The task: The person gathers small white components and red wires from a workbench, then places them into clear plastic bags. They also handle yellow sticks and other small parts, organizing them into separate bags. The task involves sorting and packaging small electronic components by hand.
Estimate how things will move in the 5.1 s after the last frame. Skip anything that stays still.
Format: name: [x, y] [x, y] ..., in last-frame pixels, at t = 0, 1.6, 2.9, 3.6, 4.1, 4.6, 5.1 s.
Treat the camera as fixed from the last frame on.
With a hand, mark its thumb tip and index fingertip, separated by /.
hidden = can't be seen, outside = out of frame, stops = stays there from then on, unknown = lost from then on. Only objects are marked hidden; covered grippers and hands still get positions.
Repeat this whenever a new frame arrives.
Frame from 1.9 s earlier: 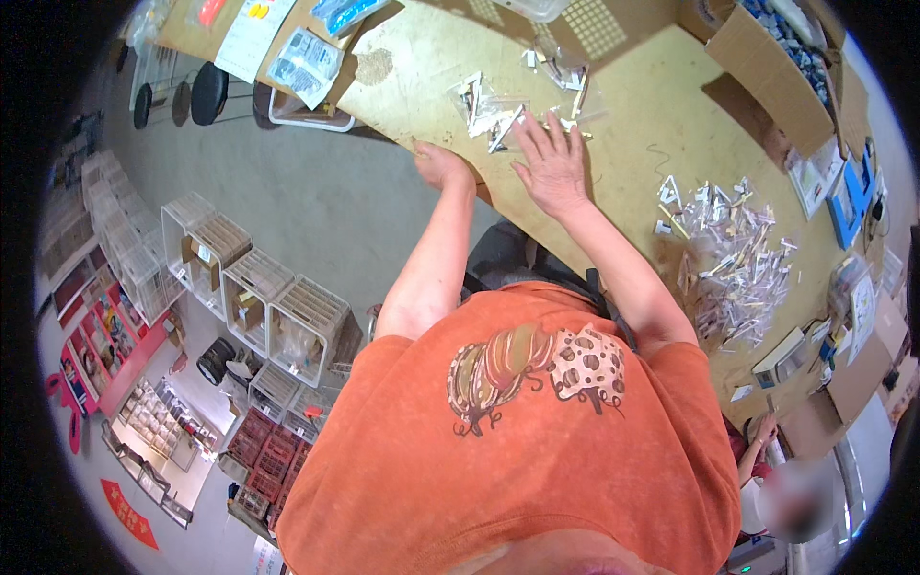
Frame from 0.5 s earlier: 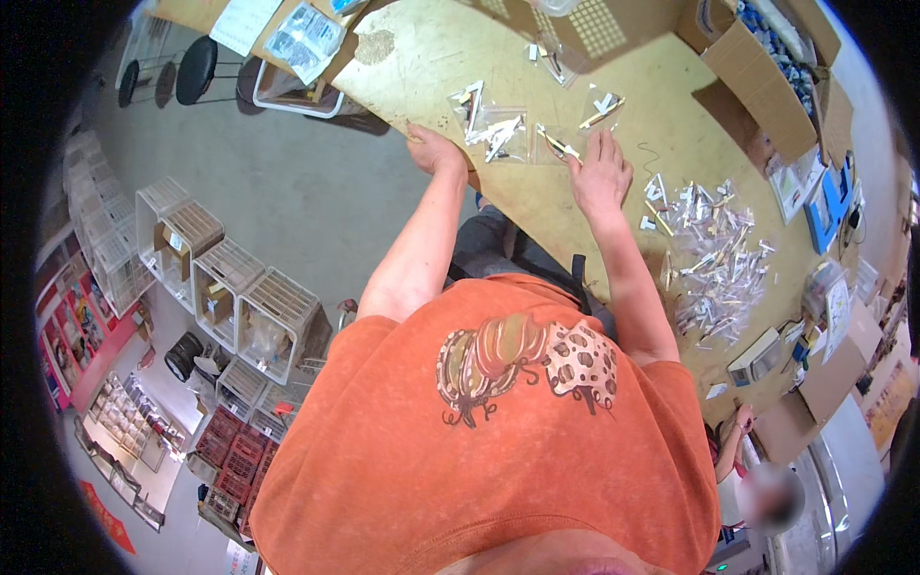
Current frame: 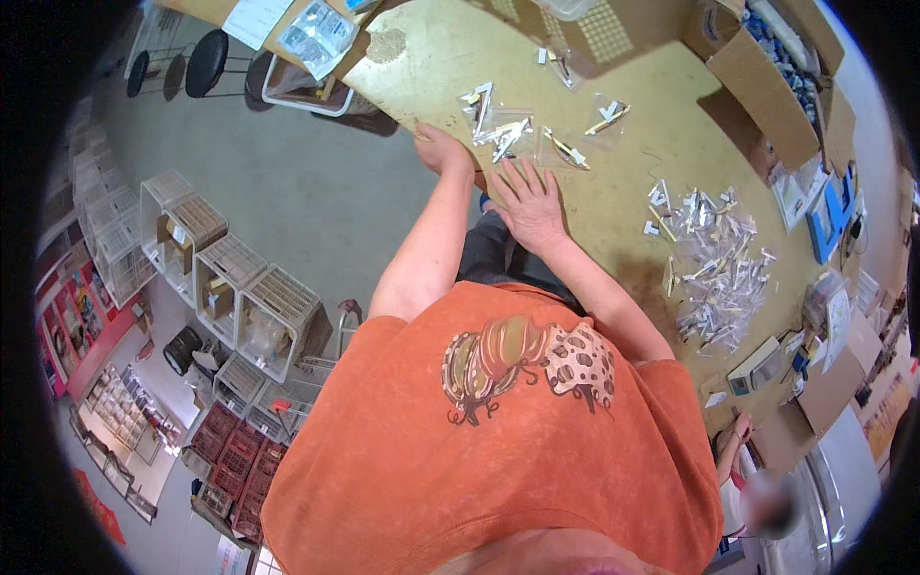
white plastic crate: [569, 7] outside [130, 163] [110, 113] [111, 101] [135, 45] [145, 24]
left hand: [417, 124]/[427, 130] [350, 312]/[354, 316] [184, 230]/[188, 232] [150, 209]/[153, 212] [118, 170]/[121, 170] [107, 142]/[109, 142] [103, 131]/[103, 134]
right hand: [503, 208]/[498, 173] [582, 38]/[608, 16] [138, 131]/[139, 125] [117, 101]/[121, 94] [114, 96]/[118, 93] [131, 60]/[135, 58] [138, 42]/[141, 40]

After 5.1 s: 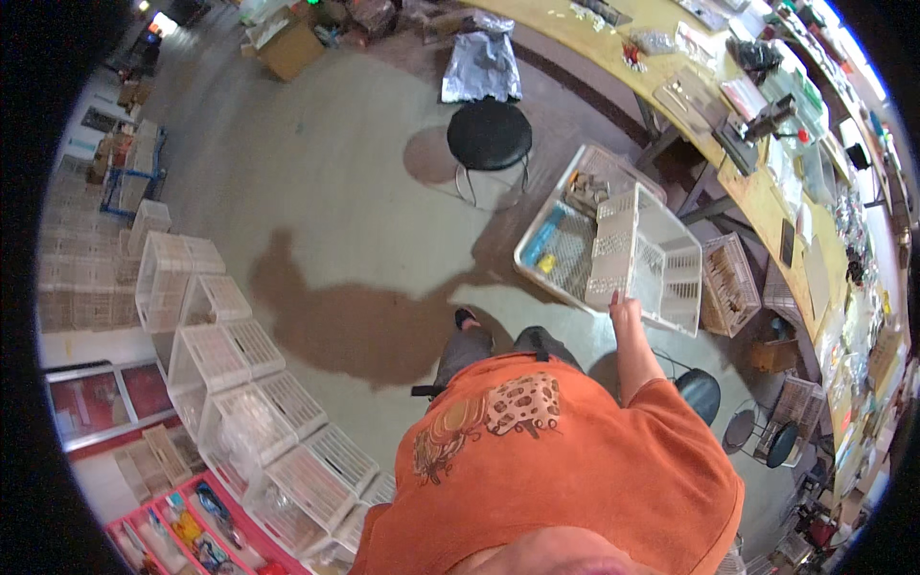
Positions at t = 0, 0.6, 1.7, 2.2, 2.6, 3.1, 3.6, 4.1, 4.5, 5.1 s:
white plastic crate: [647, 262] [632, 230] [620, 165] stops
left hand: [424, 424]/[427, 432] [376, 250]/[376, 255] [541, 27]/[541, 26] [523, 27]/[525, 23] [522, 25]/[524, 22] [535, 19]/[536, 17] [601, 34]/[603, 40] [622, 57]/[622, 60] [624, 50]/[621, 55] [621, 39]/[620, 40]
right hand: [631, 297]/[628, 295] [584, 254]/[583, 263] [594, 190]/[596, 194] [621, 76]/[639, 77] [620, 76]/[621, 76] [640, 76]/[649, 71] [647, 70]/[644, 68] [633, 64]/[627, 59] [628, 60]/[625, 57] [629, 66]/[625, 65]

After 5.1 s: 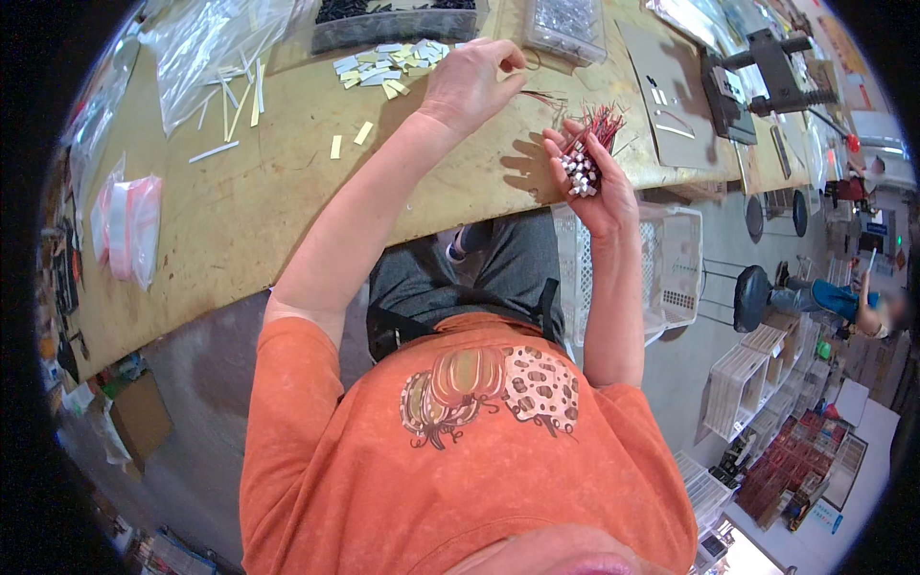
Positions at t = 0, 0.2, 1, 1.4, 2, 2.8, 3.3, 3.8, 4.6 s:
left hand: [531, 78]/[518, 73] [567, 133]/[559, 135] [518, 77]/[512, 88] [513, 63]/[507, 73] [566, 125]/[559, 130] [558, 131]/[555, 141] [560, 117]/[557, 133] [551, 151]/[545, 143] [531, 85]/[528, 72]
right hand: [592, 136]/[568, 126] [587, 131]/[561, 120] [600, 150]/[580, 149] [608, 152]/[593, 147] [598, 141]/[570, 120] [576, 142]/[558, 137] [567, 149]/[557, 140] [562, 150]/[554, 141] [597, 145]/[572, 126]

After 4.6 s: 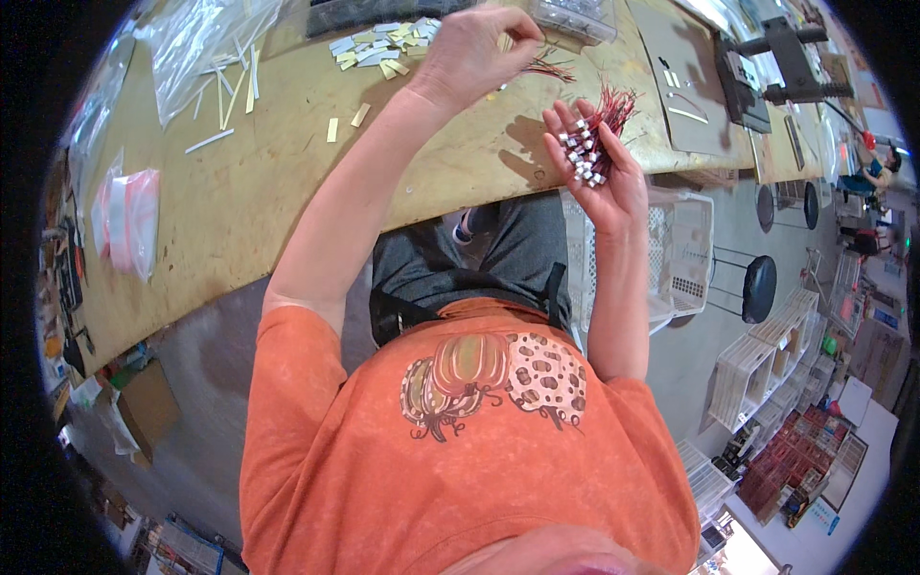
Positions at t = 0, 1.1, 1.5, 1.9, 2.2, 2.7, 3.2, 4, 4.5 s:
left hand: [536, 63]/[533, 49] [549, 76]/[544, 76] [530, 53]/[527, 42] [572, 121]/[573, 112] [544, 88]/[540, 81] [515, 55]/[511, 49] [535, 57]/[527, 52] [575, 97]/[562, 112] [571, 125]/[561, 125]
right hand: [607, 126]/[580, 105] [600, 133]/[589, 125] [607, 129]/[586, 117] [580, 133]/[562, 121] [595, 137]/[575, 123] [613, 155]/[589, 143] [616, 138]/[590, 114] [586, 126]/[563, 118] [593, 121]/[573, 114]

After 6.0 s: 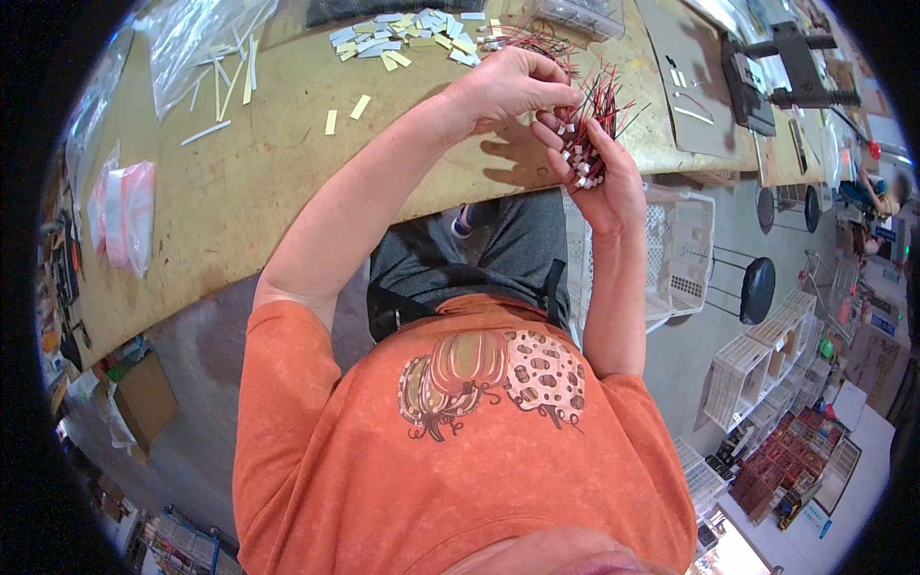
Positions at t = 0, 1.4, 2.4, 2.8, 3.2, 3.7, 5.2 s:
bundle of red and black wires with white connectors: [592, 135] [597, 141] [610, 141] [607, 142] [623, 136] [659, 146] [598, 143]
left hand: [581, 99]/[573, 104] [583, 107]/[579, 114] [538, 53]/[515, 40] [580, 70]/[578, 75] [582, 139]/[579, 139] [556, 101]/[544, 104] [583, 108]/[575, 117]
right hand: [591, 118]/[564, 110] [600, 119]/[574, 106] [597, 126]/[585, 119] [611, 121]/[583, 108] [632, 120]/[611, 97] [670, 128]/[661, 108] [588, 129]/[572, 121]

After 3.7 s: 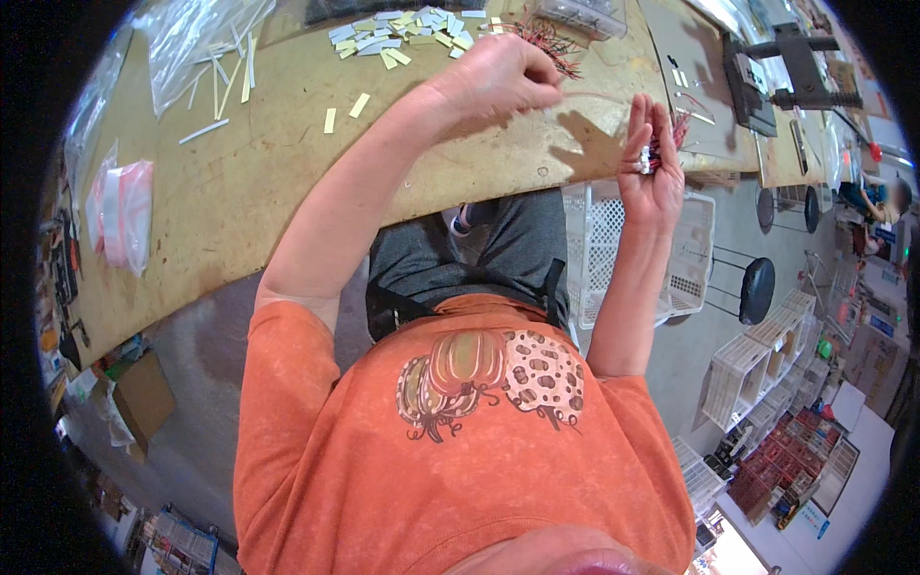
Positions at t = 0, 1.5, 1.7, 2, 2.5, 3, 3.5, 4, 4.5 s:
bundle of red and black wires with white connectors: [660, 147] [599, 143] [603, 144] [613, 146] [596, 149] [615, 150] [616, 152] [604, 150] [629, 155]
left hand: [558, 100]/[545, 103] [584, 108]/[576, 116] [584, 96]/[573, 106] [552, 78]/[538, 78] [587, 120]/[586, 110] [585, 83]/[584, 87] [592, 110]/[582, 106] [593, 125]/[588, 133] [521, 68]/[512, 62]
right hand: [672, 129]/[663, 108] [589, 128]/[573, 120] [593, 128]/[577, 122] [604, 129]/[587, 122] [584, 134]/[568, 124] [608, 132]/[585, 123] [618, 126]/[588, 109] [615, 118]/[580, 96] [642, 130]/[611, 103]

